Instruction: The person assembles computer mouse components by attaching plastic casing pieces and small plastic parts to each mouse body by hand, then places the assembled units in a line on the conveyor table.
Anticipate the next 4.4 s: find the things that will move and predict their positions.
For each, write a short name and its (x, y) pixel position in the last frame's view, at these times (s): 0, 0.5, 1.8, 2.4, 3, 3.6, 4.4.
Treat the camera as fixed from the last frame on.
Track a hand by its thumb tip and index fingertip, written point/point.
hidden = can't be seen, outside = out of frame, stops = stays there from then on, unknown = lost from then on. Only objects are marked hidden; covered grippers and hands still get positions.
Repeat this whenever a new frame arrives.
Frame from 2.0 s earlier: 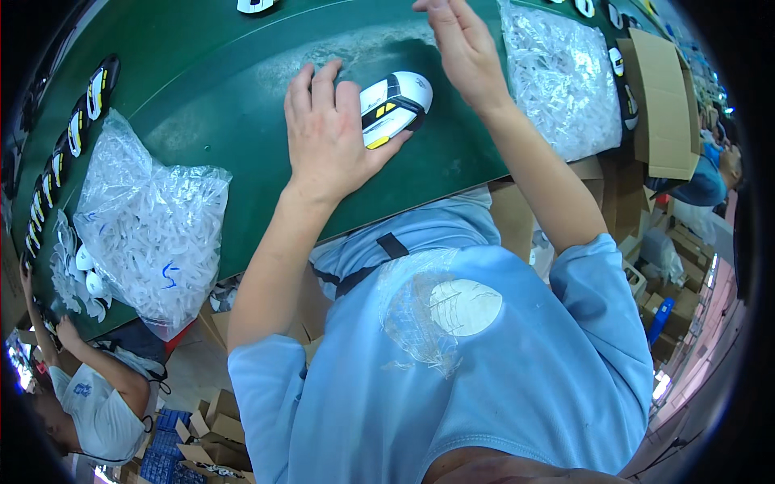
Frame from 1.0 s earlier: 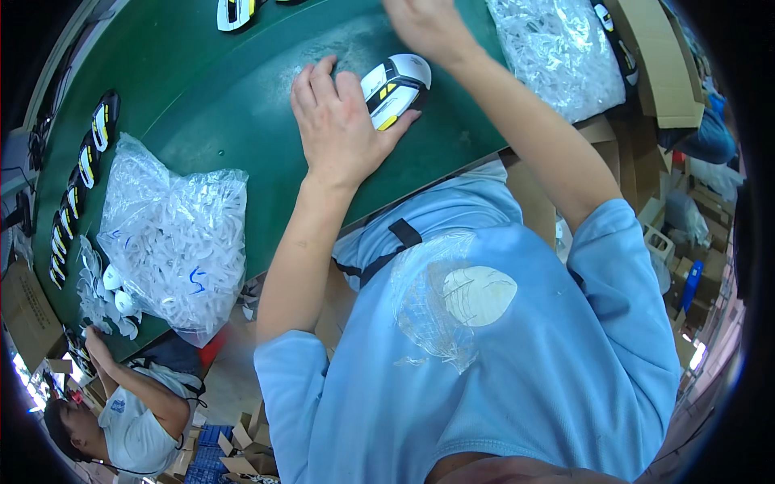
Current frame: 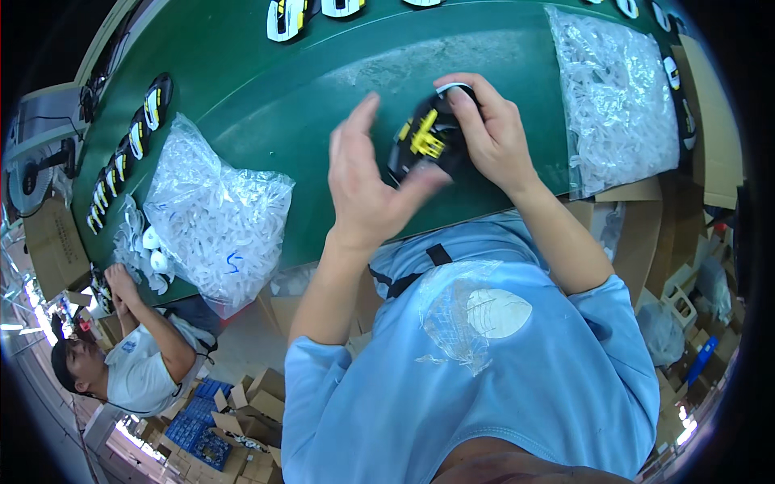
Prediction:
mouse shell with white palm cover: (431, 136) (389, 102) (316, 100) (310, 53) (386, 116) (398, 132) (415, 116)
left hand: (428, 147)/(393, 103) (397, 119)/(347, 71) (325, 66)/(288, 60) (349, 49)/(295, 44) (271, 66)/(372, 47) (367, 89)/(415, 106) (458, 142)/(416, 97)
right hand: (442, 103)/(432, 87) (509, 46)/(483, 37) (555, 43)/(529, 36) (542, 39)/(520, 34) (480, 95)/(463, 72) (426, 145)/(405, 116) (453, 123)/(445, 84)

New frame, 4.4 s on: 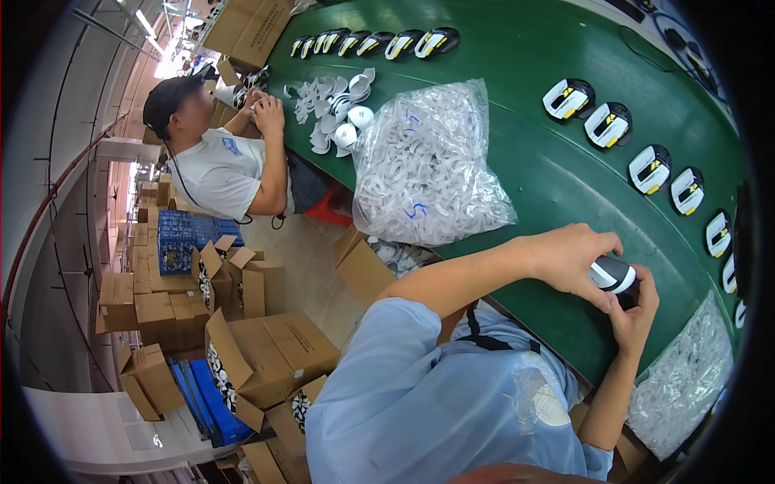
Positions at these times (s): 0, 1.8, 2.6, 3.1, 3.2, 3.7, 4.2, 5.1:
mouse shell with white palm cover: (609, 275) (576, 253) (488, 60) (469, 56) (465, 55) (449, 53) stops
black, white and yellow mouse shell: (568, 99) (568, 99) (568, 99) (506, 48) (538, 71) (611, 274) (625, 277) (627, 279)
translucent bent plastic strip: hidden hidden hidden hidden hidden (676, 346) (638, 321) (615, 311)
left hand: (603, 307)/(609, 257) (590, 255)/(590, 218) (516, 78)/(493, 48) (496, 60)/(478, 32) (516, 84)/(504, 48) (586, 270)/(617, 242) (600, 305)/(621, 280) (598, 317)/(617, 288)
right hand: (606, 292)/(625, 266) (604, 277)/(628, 238) (623, 280)/(631, 261) (633, 324)/(643, 315) (669, 358)/(674, 354) (672, 347)/(678, 345) (622, 336)/(632, 333) (615, 324)/(618, 318)

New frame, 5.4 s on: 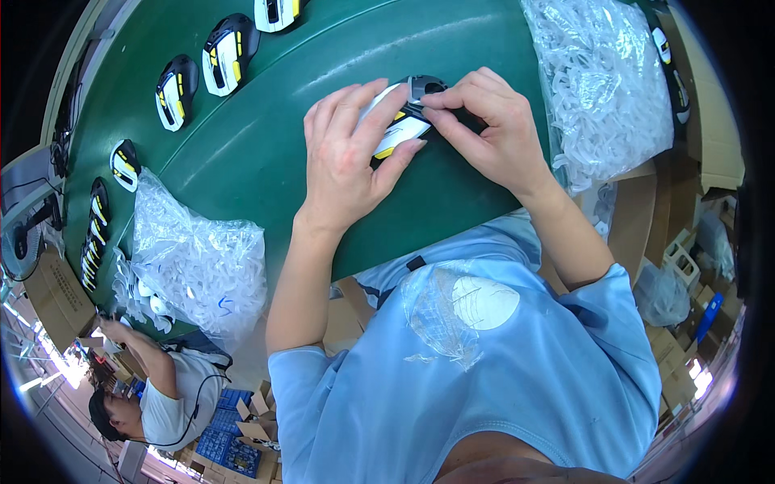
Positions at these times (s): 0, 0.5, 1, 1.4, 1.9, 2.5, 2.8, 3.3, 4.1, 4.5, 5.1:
black, white and yellow mouse shell: (400, 116) (406, 115) (405, 114) (407, 111) (405, 108) (384, 122) (384, 122) (345, 95) (157, 140) (120, 158) (120, 158)
black, white and yellow mouse shell: (176, 92) (176, 92) (176, 92) (176, 92) (176, 92) (176, 92) (176, 92) (176, 92) (132, 122) (387, 121) (395, 110)
black, white and yellow mouse shell: (228, 54) (228, 54) (228, 54) (228, 54) (228, 54) (210, 69) (203, 85) (173, 111) stops
translucent bent plastic strip: (414, 98) (414, 108) (415, 109) (417, 107) (416, 105) (393, 114) (393, 114) (343, 86) hidden hidden hidden
translucent bent plastic strip: hidden hidden hidden hidden hidden hidden hidden hidden hidden (558, 68) (463, 188)
left hand: (413, 141)/(398, 88) (410, 132)/(409, 87) (413, 130)/(411, 84) (419, 129)/(411, 82) (412, 125)/(407, 76) (234, 72)/(182, 68) (219, 91)/(166, 78) (352, 119)/(312, 68) (152, 122)/(120, 119) (378, 140)/(358, 77) (432, 182)/(412, 166)
right hand: (437, 113)/(433, 102) (449, 148)/(432, 122) (453, 173)/(423, 136) (456, 189)/(424, 142) (447, 180)/(421, 121) (508, 131)/(498, 99) (546, 109)/(542, 82) (519, 123)/(511, 96) (592, 66)/(592, 57) (564, 76)/(564, 65) (448, 170)/(432, 163)

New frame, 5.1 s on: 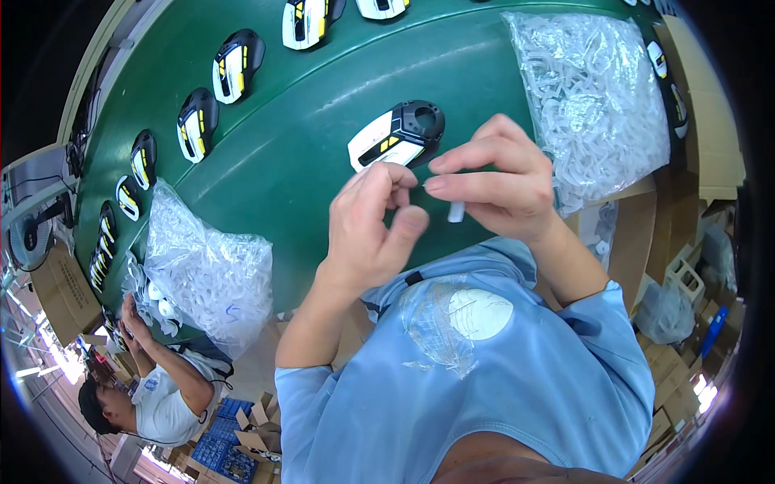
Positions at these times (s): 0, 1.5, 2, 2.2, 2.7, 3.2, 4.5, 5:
black, white and yellow mouse shell: (396, 137) (413, 140) (405, 134) (221, 114) (147, 164) stops
black, white and yellow mouse shell: (196, 123) (196, 123) (196, 123) (196, 123) (185, 128) (402, 133) (410, 129) (414, 133)
translucent bent plastic strip: (457, 208) (418, 136) (414, 124) (235, 91) hidden hidden hidden hidden
translucent bent plastic strip: hidden hidden hidden hidden hidden (531, 93) (417, 163) (425, 127)
left hand: (428, 202)/(412, 188) (417, 154)/(412, 109) (413, 139)/(394, 100) (255, 98)/(217, 90) (198, 134)/(163, 134) (395, 157)/(370, 87) (400, 161)/(420, 165) (424, 153)/(424, 105)
right hand: (444, 192)/(427, 186) (451, 203)/(423, 161) (442, 203)/(417, 155) (449, 202)/(438, 152) (517, 165)/(515, 147) (537, 94)/(544, 86) (436, 182)/(439, 171) (451, 146)/(442, 131)

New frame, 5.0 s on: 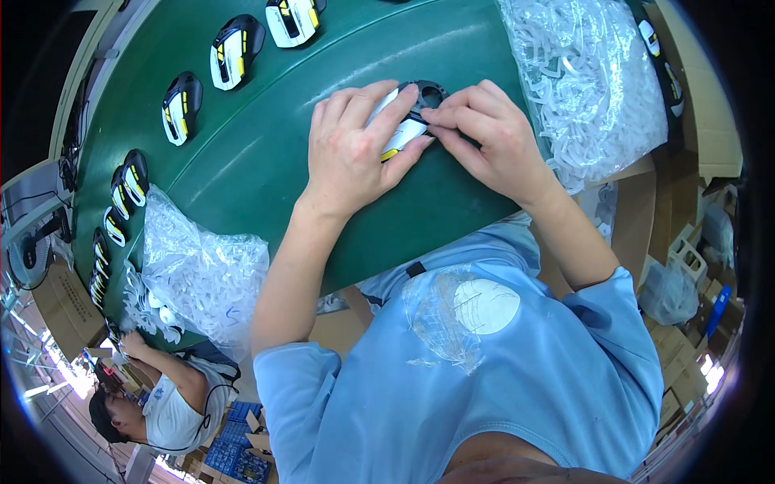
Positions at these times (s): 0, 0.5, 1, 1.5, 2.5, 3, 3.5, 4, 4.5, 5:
black, white and yellow mouse shell: (402, 119) (408, 112) (137, 139) (136, 149) (134, 179) stops
black, white and yellow mouse shell: (180, 108) (180, 108) (180, 108) (158, 129) (403, 115) (406, 118) (400, 116) (406, 115) (407, 116) (414, 112)
translucent bent plastic strip: (414, 113) (415, 104) (140, 126) hidden hidden hidden hidden hidden hidden hidden
translucent bent plastic strip: hidden hidden hidden hidden (568, 62) (559, 49) (412, 99) (414, 105) (417, 111) (419, 103)
left hand: (414, 139)/(411, 90) (419, 127)/(416, 85) (155, 119)/(125, 128) (178, 120)/(144, 119) (406, 139)/(385, 79) (408, 140)/(388, 85) (412, 137)/(401, 77) (410, 132)/(411, 80) (418, 134)/(417, 84) (417, 129)/(422, 80)
right hand: (442, 131)/(432, 115) (455, 177)/(421, 144) (482, 170)/(471, 124) (577, 103)/(576, 87) (572, 68)/(578, 61) (552, 66)/(534, 34) (431, 108)/(429, 98) (450, 172)/(418, 122) (450, 186)/(420, 136) (457, 181)/(425, 130)

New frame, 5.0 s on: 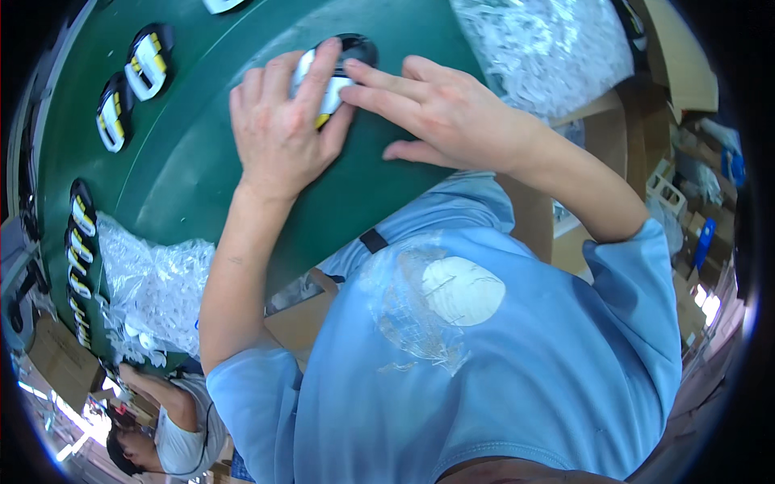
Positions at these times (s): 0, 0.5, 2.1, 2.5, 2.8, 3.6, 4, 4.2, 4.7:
black, white and yellow mouse shell: (332, 80) (149, 121) (83, 196) stops
black, white and yellow mouse shell: (115, 111) (115, 111) (307, 97) (315, 95) (318, 97) (316, 92) (306, 96) (290, 97) (93, 147)
translucent bent plastic strip: (340, 70) (147, 105) hidden hidden hidden hidden hidden hidden hidden
translucent bent plastic strip: hidden hidden (318, 76) (320, 75) (320, 67) (325, 74) (320, 77) (317, 76) (100, 127)
left hand: (344, 98)/(338, 45) (174, 119)/(126, 110) (336, 112)/(304, 59) (341, 108)/(307, 60) (339, 101)/(307, 56) (339, 104)/(306, 53) (332, 101)/(306, 57) (316, 102)/(286, 61) (105, 133)/(85, 139)
right hand: (399, 145)/(350, 97) (486, 21)/(485, 8) (347, 79)/(327, 64) (377, 127)/(328, 84) (370, 118)/(327, 76) (358, 93)/(330, 60) (365, 86)/(344, 57) (423, 61)/(403, 30) (541, 18)/(531, 2)

